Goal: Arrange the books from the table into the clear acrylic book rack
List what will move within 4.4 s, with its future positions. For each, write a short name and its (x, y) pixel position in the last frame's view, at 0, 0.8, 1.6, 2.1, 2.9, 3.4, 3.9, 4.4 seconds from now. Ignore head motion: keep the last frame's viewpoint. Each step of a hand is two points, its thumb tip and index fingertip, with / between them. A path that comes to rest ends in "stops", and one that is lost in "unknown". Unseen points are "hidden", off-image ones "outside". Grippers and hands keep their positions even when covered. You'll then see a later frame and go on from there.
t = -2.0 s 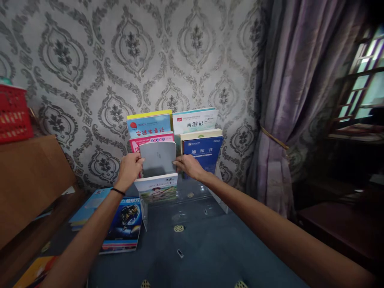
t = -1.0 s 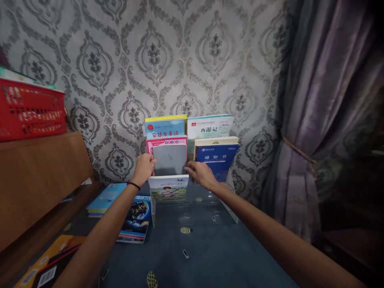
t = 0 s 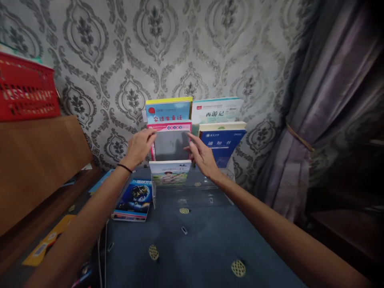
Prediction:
red and black folk culture book: (81, 268) (81, 268) (81, 268) (81, 268) (81, 268) (73, 267) (73, 275) (80, 275)
left hand: (154, 135)/(157, 132) (156, 165)/(154, 167) (145, 171)/(146, 171) (153, 161)/(152, 166) (88, 215)/(86, 216) (75, 246)/(75, 228) (75, 253)/(74, 236) (73, 252)/(71, 243)
right hand: (190, 144)/(186, 134) (179, 165)/(178, 167) (179, 169)/(178, 171) (176, 165)/(180, 171) (177, 168)/(179, 169) (159, 182)/(160, 181) outside outside/(88, 284)

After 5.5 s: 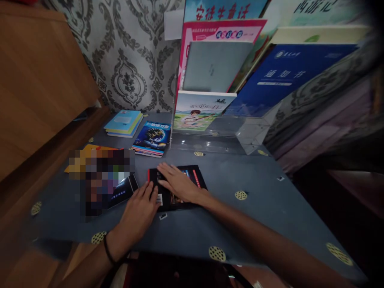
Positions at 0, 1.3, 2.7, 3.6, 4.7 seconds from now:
red and black folk culture book: (177, 188) (179, 189) (205, 165) (205, 89) (200, 112)
left hand: (157, 202)/(159, 190) (180, 214)/(181, 189) (177, 152)/(174, 161) (180, 89)/(180, 96) (133, 157)/(130, 147)
right hand: (158, 181)/(155, 169) (193, 214)/(190, 188) (212, 179)/(201, 179) (213, 106)/(209, 97) (209, 125)/(210, 122)

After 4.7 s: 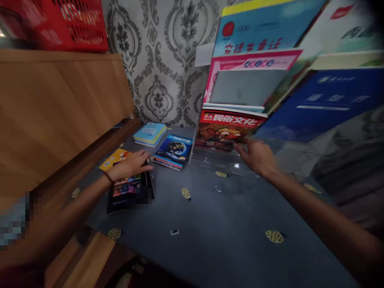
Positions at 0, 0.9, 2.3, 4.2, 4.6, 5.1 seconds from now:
dark blue military book: (130, 189) (124, 181) (185, 208) (233, 216) (232, 179) (258, 97)
left hand: (154, 165)/(152, 156) (121, 207)/(133, 192) (176, 160)/(175, 172) (216, 183)/(211, 184) (212, 150)/(209, 149) (216, 101)/(213, 103)
right hand: (234, 145)/(236, 142) (133, 221)/(125, 199) (204, 216)/(205, 229) (240, 182)/(242, 169) (233, 159)/(238, 147) unknown

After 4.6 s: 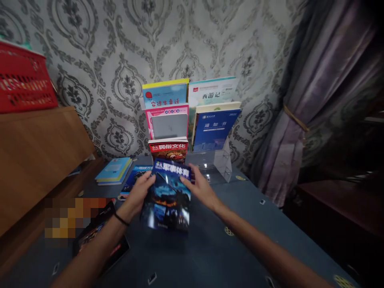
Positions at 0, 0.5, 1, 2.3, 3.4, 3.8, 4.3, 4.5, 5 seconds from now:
dark blue military book: (169, 195) (168, 138) (171, 147) (168, 152) stops
orange and black Great Wall book: (99, 238) (99, 238) (99, 238) (99, 238) (114, 259) (125, 248) (136, 213) (145, 226) (162, 239)
left hand: (160, 175)/(162, 173) (154, 139)/(155, 139) (156, 149)/(155, 153) (152, 154)/(151, 152) (107, 224)/(112, 214) (109, 224)/(103, 217) (128, 227)/(132, 213) (128, 227)/(142, 224) (138, 217)/(142, 209)

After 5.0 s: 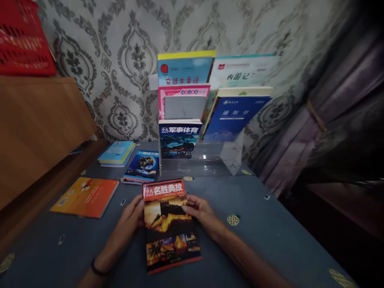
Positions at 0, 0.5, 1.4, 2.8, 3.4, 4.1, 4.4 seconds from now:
orange and black Great Wall book: (170, 225) (190, 144) (183, 133) (180, 138) stops
left hand: (144, 201)/(147, 193) (167, 144)/(169, 137) (165, 129)/(162, 131) (165, 135)/(161, 134) (167, 128)/(165, 116) (156, 131)/(160, 116) (111, 167)/(111, 158)
right hand: (180, 207)/(179, 204) (204, 146)/(199, 142) (196, 131)/(194, 129) (194, 137)/(188, 137) (196, 134)/(195, 133) (194, 147)/(189, 140) (195, 165)/(191, 156)

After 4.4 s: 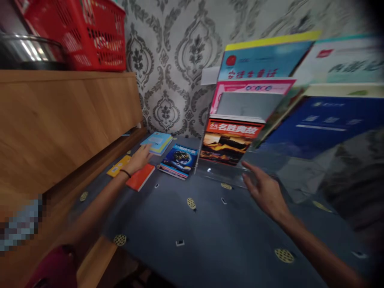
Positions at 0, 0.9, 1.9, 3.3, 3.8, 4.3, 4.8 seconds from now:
orange and yellow book: (131, 171) (141, 186) (145, 233) (232, 153) (235, 146) (238, 148) (223, 157)
left hand: (152, 153)/(152, 146) (125, 195)/(128, 187) (134, 246)/(152, 234) (208, 145)/(204, 149) (214, 141)/(213, 144) (214, 143)/(211, 148) (206, 147)/(202, 151)
right hand: (241, 173)/(237, 162) (151, 206)/(154, 190) outside/(171, 243) (232, 174)/(233, 171) (238, 162)/(237, 156) (239, 163)/(238, 159) (231, 167)/(232, 172)

